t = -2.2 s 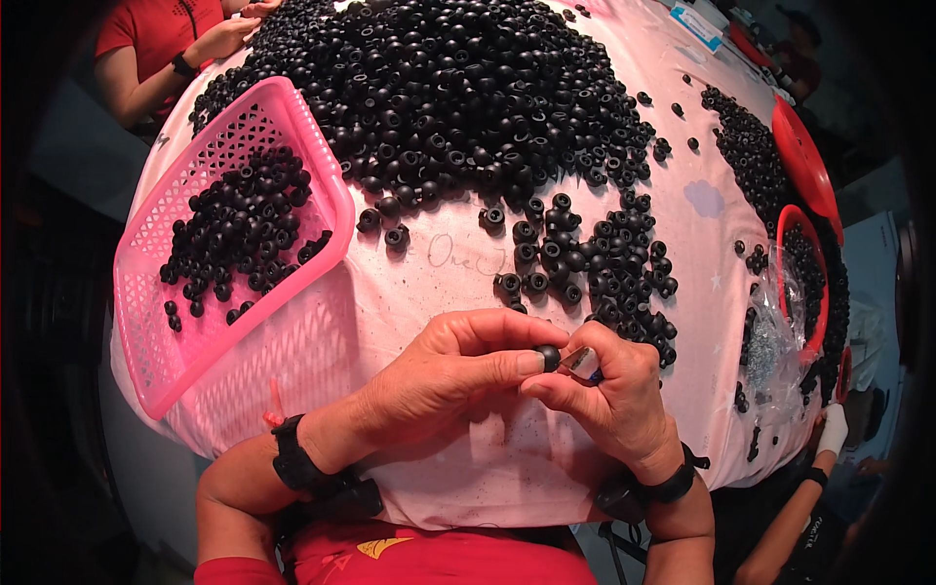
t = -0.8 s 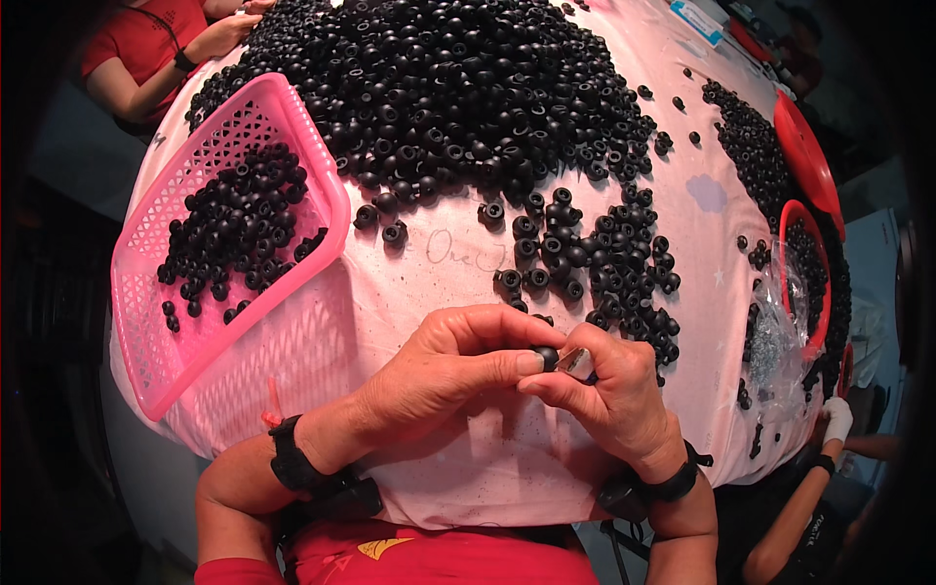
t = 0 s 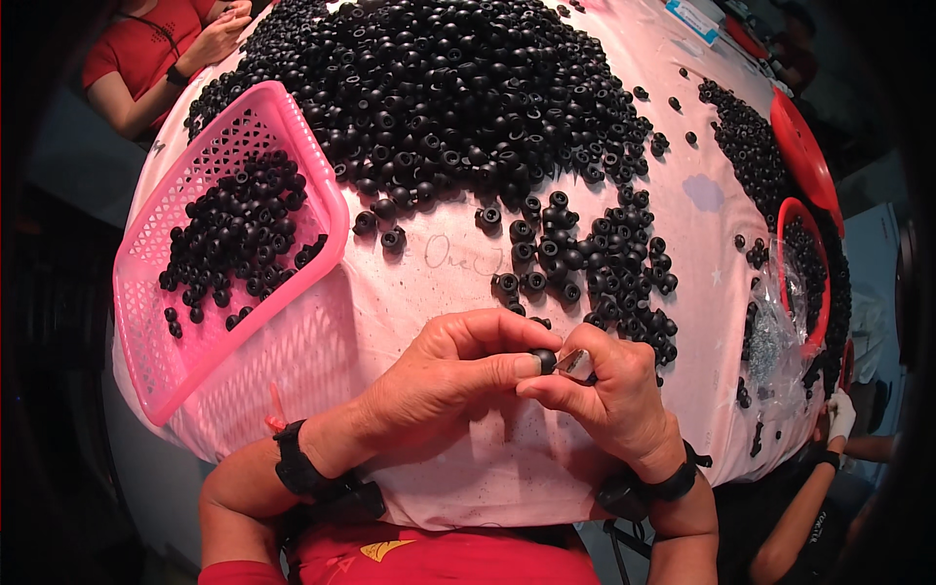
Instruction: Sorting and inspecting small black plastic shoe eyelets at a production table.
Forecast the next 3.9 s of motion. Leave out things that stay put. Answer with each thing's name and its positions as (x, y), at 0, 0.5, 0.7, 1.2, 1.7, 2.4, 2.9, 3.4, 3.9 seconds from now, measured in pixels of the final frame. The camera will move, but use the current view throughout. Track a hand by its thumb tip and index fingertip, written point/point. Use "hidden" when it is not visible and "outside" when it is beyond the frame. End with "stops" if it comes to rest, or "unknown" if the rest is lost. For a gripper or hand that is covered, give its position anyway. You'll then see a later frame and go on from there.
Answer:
small metal trimming knife: (576, 366) (569, 370) (581, 366) (593, 366) (620, 379) (593, 428) (585, 363) stops
left hand: (531, 366)/(550, 342) (530, 360)/(549, 342) (532, 362)/(550, 344) (528, 361)/(550, 339) (526, 348)/(549, 343) (530, 347)/(552, 335) (531, 353)/(557, 336) stops
right hand: (522, 396)/(562, 368) (518, 394)/(556, 366) (523, 395)/(561, 368) (530, 390)/(566, 359) (553, 389)/(560, 345) (557, 393)/(554, 355) (526, 390)/(569, 370) stops

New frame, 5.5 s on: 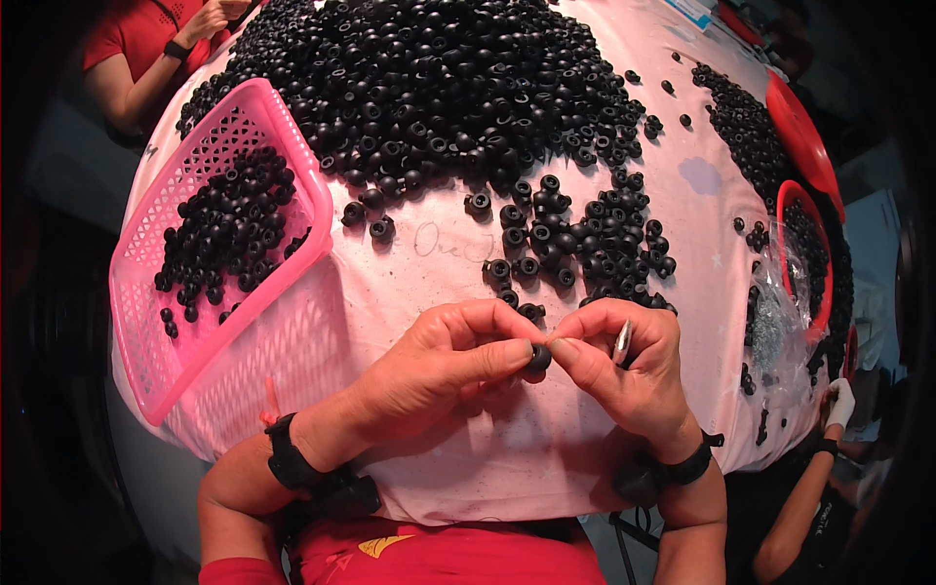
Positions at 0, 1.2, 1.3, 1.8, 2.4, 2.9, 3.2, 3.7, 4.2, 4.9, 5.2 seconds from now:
small metal trimming knife: (622, 344) (623, 358) (619, 356) (617, 350) (627, 330) (622, 341) (639, 318) (634, 350) (592, 320) (615, 341) (622, 347)
black plastic eyelet: (538, 357) (548, 351) (548, 350) (540, 355) (554, 371) (547, 373) (548, 361) (553, 363) (252, 209) hidden hidden
black plastic eyelet: (532, 313) (532, 313) (532, 313) (532, 313) (532, 313) (532, 313) (532, 313) (532, 313) (541, 317) (549, 342) (549, 342)
left hand: (529, 344)/(543, 342) (524, 336)/(551, 341) (532, 339)/(551, 339) (527, 346)/(546, 342) (542, 368)/(560, 355) (538, 362)/(551, 351) (533, 356)/(552, 349) (541, 353)/(550, 351) (232, 228)/(248, 171) (522, 347)/(553, 313) (524, 345)/(549, 327)
right hand: (557, 350)/(554, 336) (554, 368)/(550, 329) (549, 372)/(545, 328) (545, 371)/(536, 336) (569, 340)/(545, 343) (556, 345)/(542, 342) (586, 318)/(568, 329) (565, 350)/(563, 343) (553, 318)/(556, 300) (556, 358)/(540, 314) (551, 364)/(550, 321)

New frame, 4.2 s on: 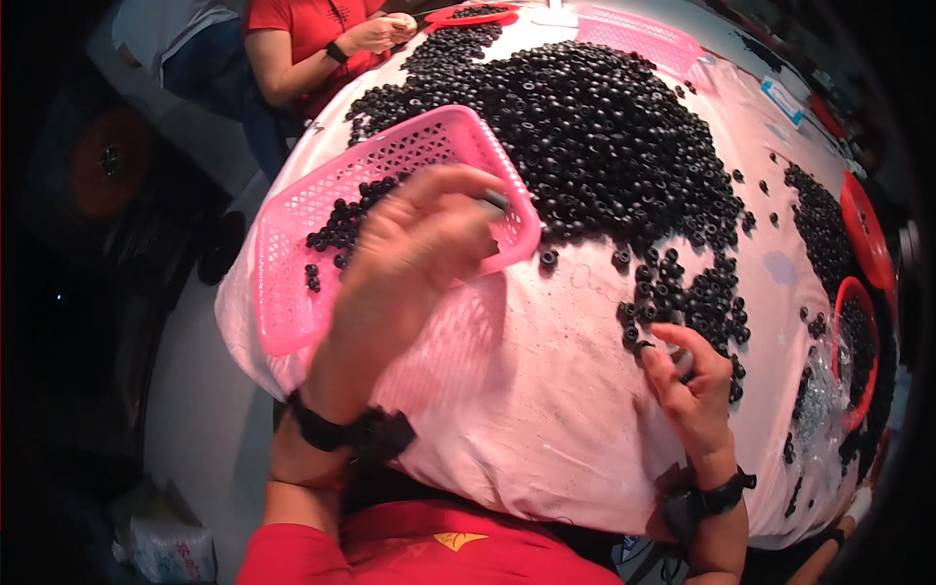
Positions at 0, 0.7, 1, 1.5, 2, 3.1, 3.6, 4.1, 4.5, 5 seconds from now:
small metal trimming knife: (680, 358) (699, 366) (702, 374) (693, 394) (678, 418) (696, 400) (687, 385) (669, 378) stops
black plastic eyelet: (643, 350) (654, 359) (653, 362) (646, 360) (647, 356) (648, 365) stops
left hand: (481, 210)/(494, 176) (639, 356)/(657, 343) (638, 358)/(653, 353) (640, 353)/(653, 348) (640, 351)/(651, 344) (637, 358)/(653, 353) (635, 357)/(650, 350) (633, 365)/(649, 357) stops
right hand: (652, 351)/(656, 340) (657, 373)/(650, 340) (650, 380)/(655, 347) (644, 381)/(655, 349) (657, 398)/(658, 355) (644, 381)/(656, 350) (629, 395)/(663, 377) (619, 397)/(658, 383) stops

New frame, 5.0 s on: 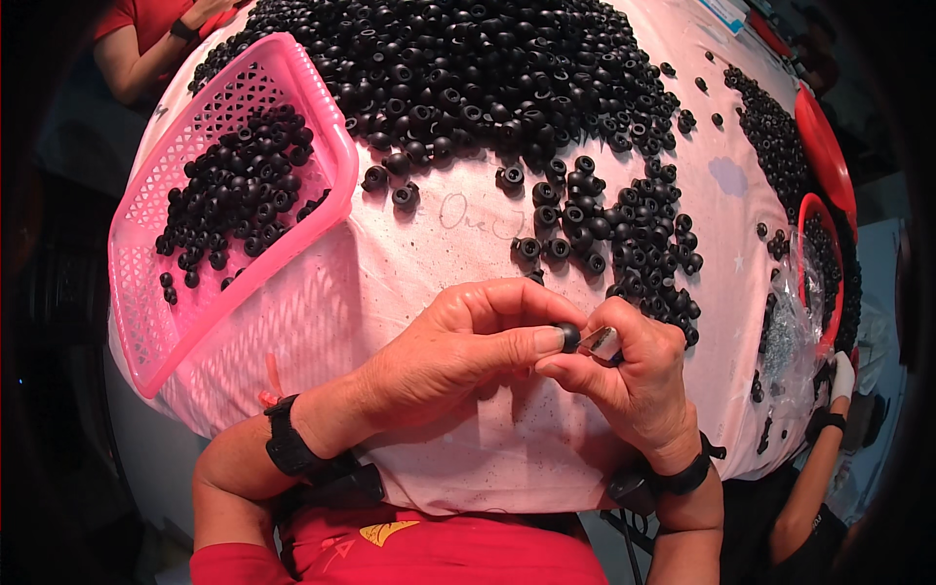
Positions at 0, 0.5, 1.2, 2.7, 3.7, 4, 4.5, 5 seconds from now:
small metal trimming knife: (601, 344) (598, 347) (590, 359) (636, 356) (633, 400) (612, 346) (599, 345) (596, 345)
right hand: (538, 374)/(593, 349) (537, 380)/(588, 354) (531, 384)/(581, 360) (560, 357)/(593, 320) (571, 370)/(583, 345) (545, 373)/(589, 350) (539, 383)/(585, 350) (538, 381)/(582, 354)

